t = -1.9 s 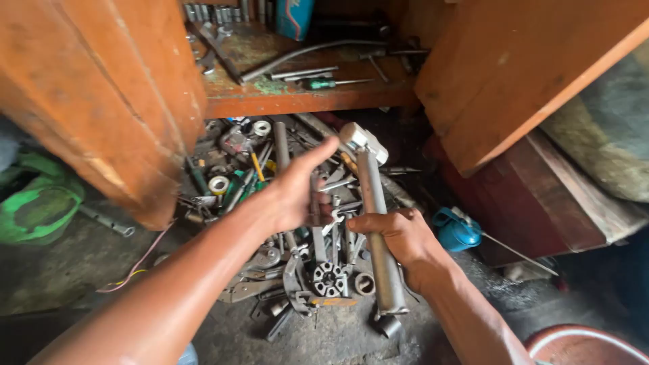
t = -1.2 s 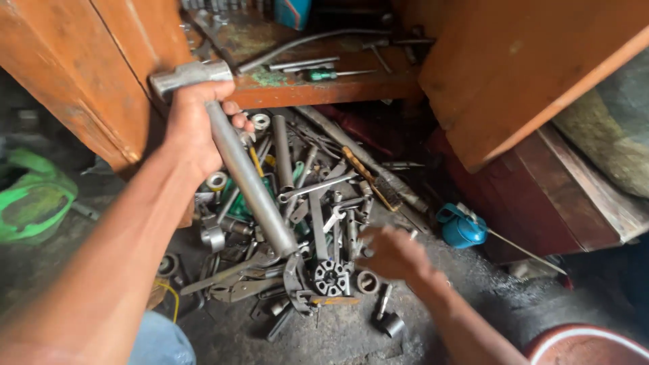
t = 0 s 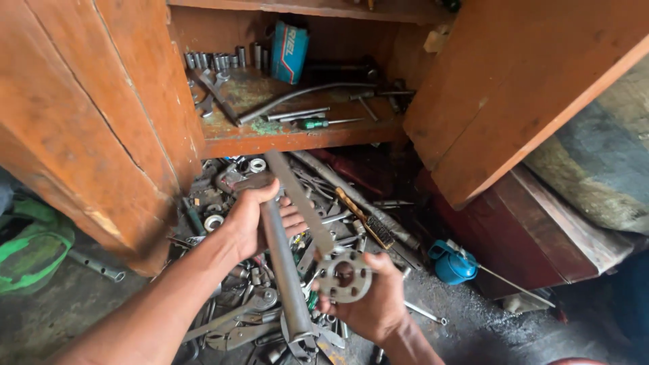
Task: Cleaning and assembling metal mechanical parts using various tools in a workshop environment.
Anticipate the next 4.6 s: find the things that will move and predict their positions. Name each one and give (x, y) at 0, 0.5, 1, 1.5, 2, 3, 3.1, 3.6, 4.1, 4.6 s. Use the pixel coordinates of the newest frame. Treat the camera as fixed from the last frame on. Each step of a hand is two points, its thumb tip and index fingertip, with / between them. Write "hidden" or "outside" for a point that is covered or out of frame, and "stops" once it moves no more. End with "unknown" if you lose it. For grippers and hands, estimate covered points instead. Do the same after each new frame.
steel hammer with pipe handle: (279, 253) (265, 221) (209, 209) (303, 280) (294, 239) (317, 291) (328, 303) (291, 315) (280, 346) (280, 346)
perforated disc tool with flat handle: (324, 248) (265, 253) (219, 242) (307, 229) (310, 242) (313, 290) (321, 291) (383, 317) (375, 288) (411, 284)
dirty beige rag: hidden hidden hidden (319, 257) (299, 333) (298, 294) (312, 307) (365, 324) (369, 311) (382, 271)
orange wooden cabinet door with handle: (96, 127) (96, 127) (81, 126) (108, 125) stops
left hand: (278, 181)/(284, 200) (267, 162)/(270, 175) (210, 156)/(214, 169) (306, 181)/(304, 192) (274, 156)/(281, 184) (335, 219)/(333, 235) (342, 232)/(342, 243) (317, 281)/(307, 267) (356, 296)/(343, 287) (382, 315)/(371, 304)
right hand: (369, 252)/(318, 256) (333, 353)/(323, 354) (338, 354)/(340, 352) (314, 267)/(313, 254) (345, 267)/(304, 273) (322, 293)/(311, 284) (339, 295)/(328, 288) (376, 297)/(362, 298) (384, 268)/(373, 266) (400, 247)/(398, 238)

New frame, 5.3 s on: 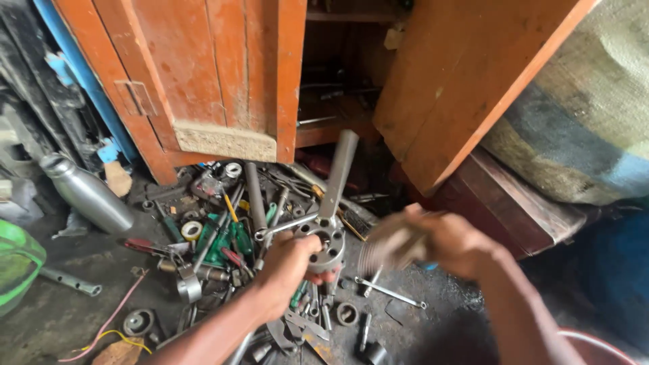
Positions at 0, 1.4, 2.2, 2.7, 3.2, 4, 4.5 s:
steel hammer with pipe handle: (253, 317) (253, 317) (253, 317) (279, 300) (332, 224) (355, 262) (346, 260)
perforated disc tool with flat handle: (329, 218) (255, 197) outside hidden hidden hidden hidden
dirty beige rag: (398, 243) (303, 304) (426, 242) (405, 235) (336, 209) (345, 201) (339, 197)
left hand: (326, 257)/(338, 266) (240, 144)/(251, 184) outside/(349, 362) (269, 336)/(255, 328) (318, 283)/(307, 279) (342, 318)/(329, 306) (342, 316)/(327, 307)
right hand: (413, 214)/(398, 232) (326, 232)/(310, 245) (425, 191)/(422, 197) (416, 188)/(403, 201) (355, 187)/(339, 188) (351, 210)/(347, 213) (347, 206)/(346, 211)

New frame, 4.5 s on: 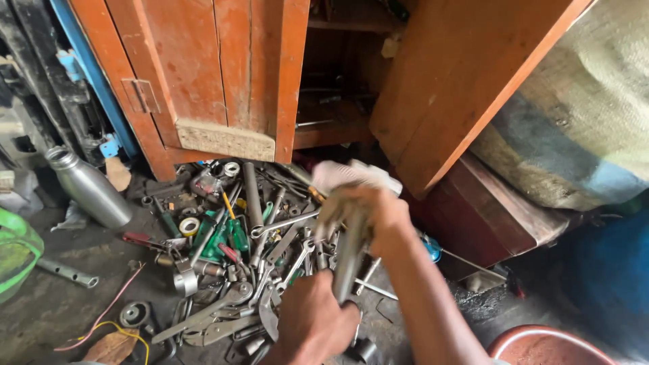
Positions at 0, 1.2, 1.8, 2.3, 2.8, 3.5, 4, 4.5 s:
steel hammer with pipe handle: (352, 243) (373, 217) (288, 222) (255, 246) (320, 233) (337, 260) (327, 285) (307, 261)
dirty beige rag: (343, 193) (344, 214) (302, 290) (411, 213) (339, 230) (365, 233) (362, 242) (412, 221)
left hand: (345, 305)/(330, 297) (335, 226)/(323, 239) (273, 161)/(270, 180) (271, 205)/(265, 211) (323, 253)/(324, 244) (332, 298)/(314, 293) (345, 305)/(333, 300) (315, 289)/(303, 287)
right hand: (350, 202)/(349, 206) (333, 236)/(335, 222) (326, 298)/(328, 285) (417, 231)/(410, 177) (337, 235)/(345, 200) (358, 240)/(367, 198) (356, 251)/(358, 189) (419, 231)/(421, 192)

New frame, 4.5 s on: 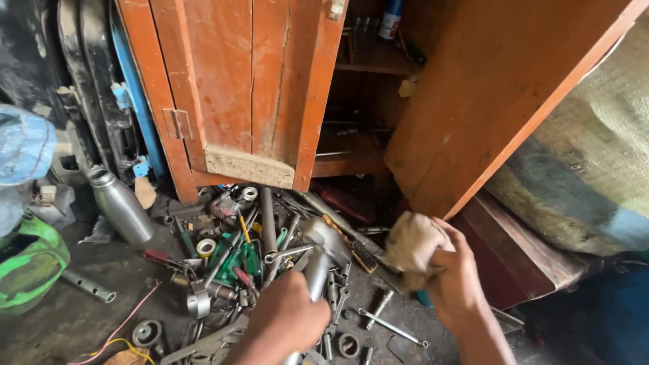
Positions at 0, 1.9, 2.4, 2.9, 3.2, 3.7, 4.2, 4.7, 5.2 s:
steel hammer with pipe handle: (312, 284) outside stops
dirty beige rag: (416, 248) (436, 270) (404, 247) (391, 267) (393, 285) (399, 278) (361, 250) (360, 243) (358, 256)
small open-end wrench: hidden hidden hidden hidden hidden (269, 291) (353, 259) (353, 226) (346, 239)
left hand: (319, 313)/(307, 310) outside (277, 330)/(272, 331) (266, 313)/(260, 309) (267, 320)/(265, 317) (271, 313)/(267, 308) (361, 287)/(364, 280) (335, 266)/(346, 257) (342, 235)/(342, 249)
right hand: (423, 259)/(425, 220) (454, 259)/(445, 240) (444, 232)/(441, 223) (428, 248)/(422, 238) (415, 251)/(407, 248) (419, 251)/(407, 246) (369, 250)/(361, 237) (364, 236)/(354, 219) (352, 252)/(360, 219)

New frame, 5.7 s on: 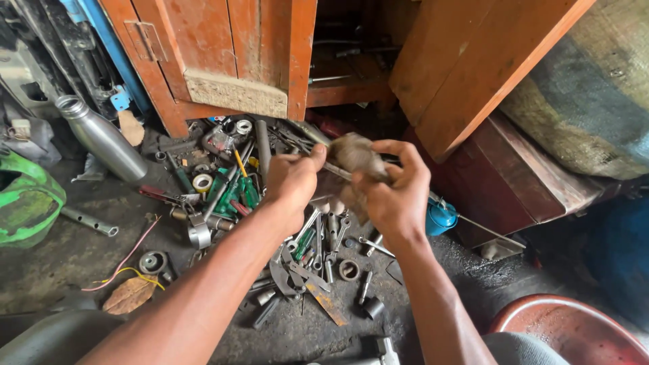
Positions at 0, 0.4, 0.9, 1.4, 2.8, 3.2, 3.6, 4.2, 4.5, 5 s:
dirty beige rag: (358, 167) (440, 171) (420, 197) (392, 229) (342, 176) (329, 183) (351, 175) (401, 175) (384, 188) (417, 157)
small open-end wrench: (333, 169) (327, 236) hidden hidden hidden hidden hidden hidden hidden hidden
ring wrench with socket end: hidden hidden hidden hidden (348, 177) (315, 183) (325, 165) (337, 175) (319, 177) (272, 136)
left hand: (322, 148)/(330, 173) (321, 220)/(320, 237) (348, 336)/(338, 341) (320, 253)/(301, 248) (345, 219)/(351, 225) (310, 166)/(317, 178) (327, 151)/(333, 163) (328, 159)/(343, 172) (296, 160)/(301, 163) (282, 138)/(285, 144)
right hand: (357, 177)/(372, 149) (460, 157)/(469, 140) (426, 181)/(428, 167) (393, 207)/(397, 196) (345, 192)/(340, 184) (340, 192)/(328, 177) (371, 144)/(372, 147) (418, 148)/(422, 157) (395, 158)/(403, 158) (378, 180)/(376, 157)

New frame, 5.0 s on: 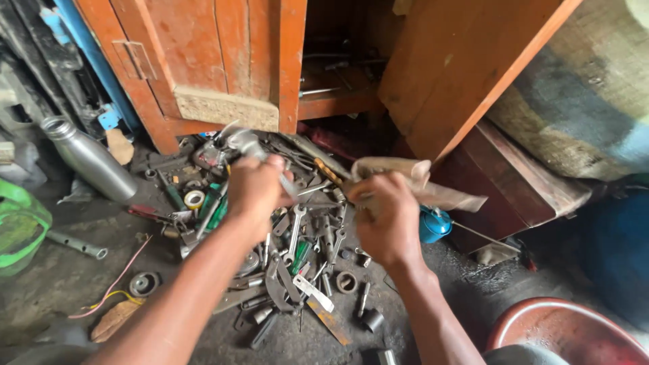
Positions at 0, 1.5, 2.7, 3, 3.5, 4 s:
dirty beige rag: (408, 182) (335, 199) (380, 216) (382, 217) (377, 225) (358, 215)
ring wrench with socket end: (269, 164) (324, 217) outside hidden hidden hidden
slim steel wrench: hidden hidden hidden hidden (268, 239) (294, 194)
left hand: (278, 166)/(281, 172) (310, 226)/(309, 229) outside (295, 266)/(287, 267) (275, 248)/(268, 245) (297, 195)/(305, 184)
right hand: (372, 205)/(370, 184) (343, 193)/(335, 191) (406, 207)/(396, 190) (402, 204)/(393, 191) (389, 209)/(381, 198) (386, 182)/(356, 191)

